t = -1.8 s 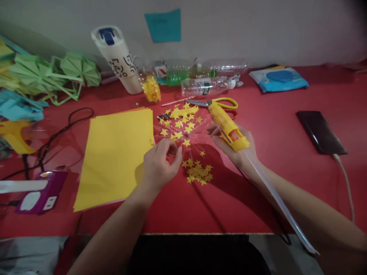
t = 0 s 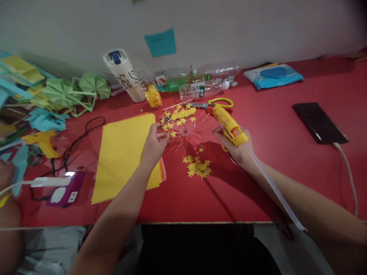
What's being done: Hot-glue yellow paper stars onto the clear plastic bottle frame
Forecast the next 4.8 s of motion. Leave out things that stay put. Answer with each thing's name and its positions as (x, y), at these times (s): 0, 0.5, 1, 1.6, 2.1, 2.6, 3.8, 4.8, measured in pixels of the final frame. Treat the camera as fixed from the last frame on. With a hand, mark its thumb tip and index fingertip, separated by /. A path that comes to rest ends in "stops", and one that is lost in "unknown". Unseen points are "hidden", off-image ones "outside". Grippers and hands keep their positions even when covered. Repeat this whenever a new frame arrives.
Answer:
yellow hot glue gun with long glue stick: (230, 126) (237, 121) (241, 125) (234, 132) (219, 146) (224, 143) (233, 141) (224, 154)
small yellow paper star: hidden hidden hidden hidden (205, 155) hidden (190, 142) (184, 139)
left hand: (167, 137)/(164, 127) (156, 132)/(151, 127) (204, 167)/(203, 170) (203, 167)/(203, 166) (199, 153)/(200, 156) (202, 163)/(204, 161) (190, 146)/(189, 148) (185, 143)/(184, 147)
right hand: (215, 135)/(217, 134) (217, 129)/(220, 132) (218, 135)/(220, 138) (215, 139)/(223, 143) (206, 155)/(215, 157) (209, 149)/(220, 154) (218, 150)/(215, 155) (207, 163)/(220, 164)

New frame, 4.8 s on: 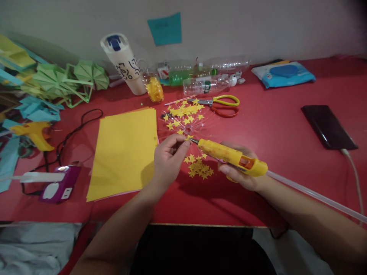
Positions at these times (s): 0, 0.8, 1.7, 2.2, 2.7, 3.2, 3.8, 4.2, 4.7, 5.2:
yellow hot glue gun with long glue stick: (232, 157) (231, 157) (231, 157) (240, 142) (218, 157) (232, 135) (211, 128) (207, 128) stops
small yellow paper star: (188, 138) (188, 139) (187, 138) (194, 142) (198, 152) (207, 138) (194, 133) stops
left hand: (189, 142)/(188, 147) (188, 143)/(188, 148) (188, 142)/(187, 148) (193, 145)/(190, 150) (195, 154)/(191, 161) (189, 143)/(188, 144) (193, 133)/(190, 130) (191, 135)/(192, 133) stops
right hand: (212, 165)/(225, 167) (213, 165)/(226, 168) (213, 166)/(223, 171) (215, 149)/(215, 150) (204, 153)/(207, 157) (211, 138)/(217, 145) (196, 132)/(200, 133) (193, 129)/(200, 133) (193, 131)/(200, 133) (192, 133)/(201, 133)

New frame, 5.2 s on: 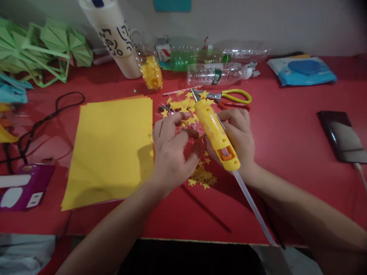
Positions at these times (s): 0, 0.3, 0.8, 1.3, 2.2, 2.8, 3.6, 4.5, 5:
yellow hot glue gun with long glue stick: (217, 134) (217, 135) (217, 135) (216, 135) (217, 133) (214, 137) (232, 128) (246, 123) (239, 121)
small yellow paper star: (201, 139) hidden hidden hidden (198, 133) (198, 134) (197, 133) (199, 133) (195, 129)
left hand: (197, 139)/(198, 138) (198, 138)/(198, 137) (196, 137)/(196, 136) (196, 135)/(195, 137) (192, 134)/(195, 135) (194, 137)/(197, 137) (169, 128)/(170, 140) (145, 139)/(146, 147) (163, 153)/(163, 157)
right hand: (200, 138)/(210, 138) (201, 137)/(210, 139) (201, 136)/(210, 138) (201, 133)/(209, 139) (202, 135)/(209, 137) (201, 136)/(205, 140) (211, 133)/(217, 137) (225, 132)/(227, 132) (223, 126)/(225, 125)

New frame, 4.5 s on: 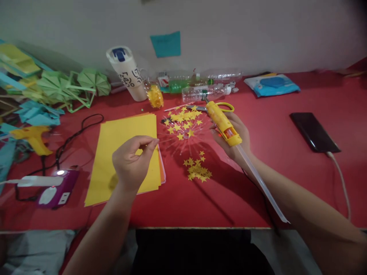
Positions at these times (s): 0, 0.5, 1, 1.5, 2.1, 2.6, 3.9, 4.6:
yellow hot glue gun with long glue stick: (223, 124) (222, 124) (226, 129) (237, 132) (242, 130) (234, 136) (225, 159) (231, 156)
left hand: (154, 139)/(154, 145) (167, 153)/(166, 156) (174, 148)/(171, 150) (159, 138)/(161, 138) (198, 168)/(197, 168) (203, 173)/(202, 171) (214, 159)/(203, 150) (191, 146)/(190, 150)
right hand: (209, 131)/(212, 132) (211, 129)/(212, 129) (215, 135)/(214, 133) (221, 138)/(222, 137) (224, 136)/(226, 137) (218, 141)/(221, 144) (214, 160)/(216, 162) (215, 161)/(219, 166)

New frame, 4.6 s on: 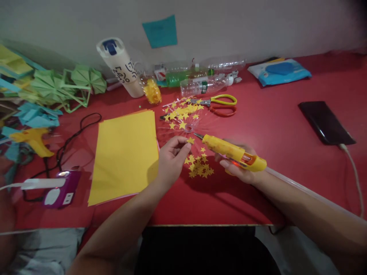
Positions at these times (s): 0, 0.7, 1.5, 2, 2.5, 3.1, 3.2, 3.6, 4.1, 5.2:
yellow hot glue gun with long glue stick: (233, 153) (228, 157) (227, 157) (227, 154) (227, 146) (234, 132) (232, 122) (220, 116) (212, 120) (211, 131)
small yellow paper star: (191, 141) (188, 139) (189, 140) (189, 140) (202, 151) (207, 139) (207, 131) (201, 126) (197, 128) (195, 128)
left hand: (190, 143)/(189, 147) (189, 143)/(187, 148) (188, 143)/(186, 149) (187, 145)/(189, 150) (201, 153)/(197, 159) (195, 148)/(192, 151) (189, 140)/(189, 143) (200, 132)/(192, 127) (196, 129)/(192, 130) (198, 131)/(193, 134)
right hand: (216, 159)/(221, 164) (212, 163)/(215, 167) (211, 164)/(213, 170) (212, 159)/(221, 168) (205, 152)/(208, 150) (210, 137)/(216, 141) (210, 129)/(216, 132) (204, 122)/(208, 127) (200, 127)/(205, 131) (201, 131)/(205, 136)

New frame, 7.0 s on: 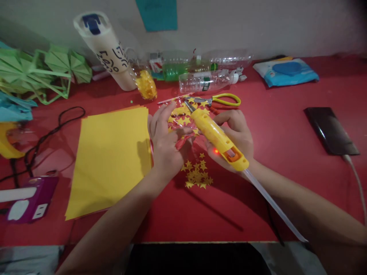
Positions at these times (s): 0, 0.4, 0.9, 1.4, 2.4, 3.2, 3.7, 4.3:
yellow hot glue gun with long glue stick: (220, 139) (241, 126) hidden (322, 95) (251, 148) (256, 152) stops
clear plastic bottle frame with yellow stars: (185, 125) (187, 126) (189, 128) (187, 129) (183, 128) (181, 134) (189, 119) (181, 126)
small yellow paper star: hidden hidden (183, 131) (182, 133) (178, 131) (179, 144) (182, 111) hidden
small yellow paper star: (196, 131) (196, 130) (198, 131) (196, 132) (191, 131) (193, 145) (202, 114) (215, 116)
left hand: (197, 138)/(191, 131) (189, 140)/(193, 130) (184, 138)/(183, 122) (139, 126)/(147, 142) (160, 130)/(159, 131) (170, 137)/(168, 132) (158, 125)/(170, 125) (187, 143)/(177, 132)
right hand: (206, 138)/(206, 139) (218, 131)/(218, 137) (233, 111)/(227, 112) (245, 113)/(244, 115) (239, 139)/(235, 136) (196, 135)/(192, 135) (207, 124)/(200, 129) (198, 142)/(188, 143)

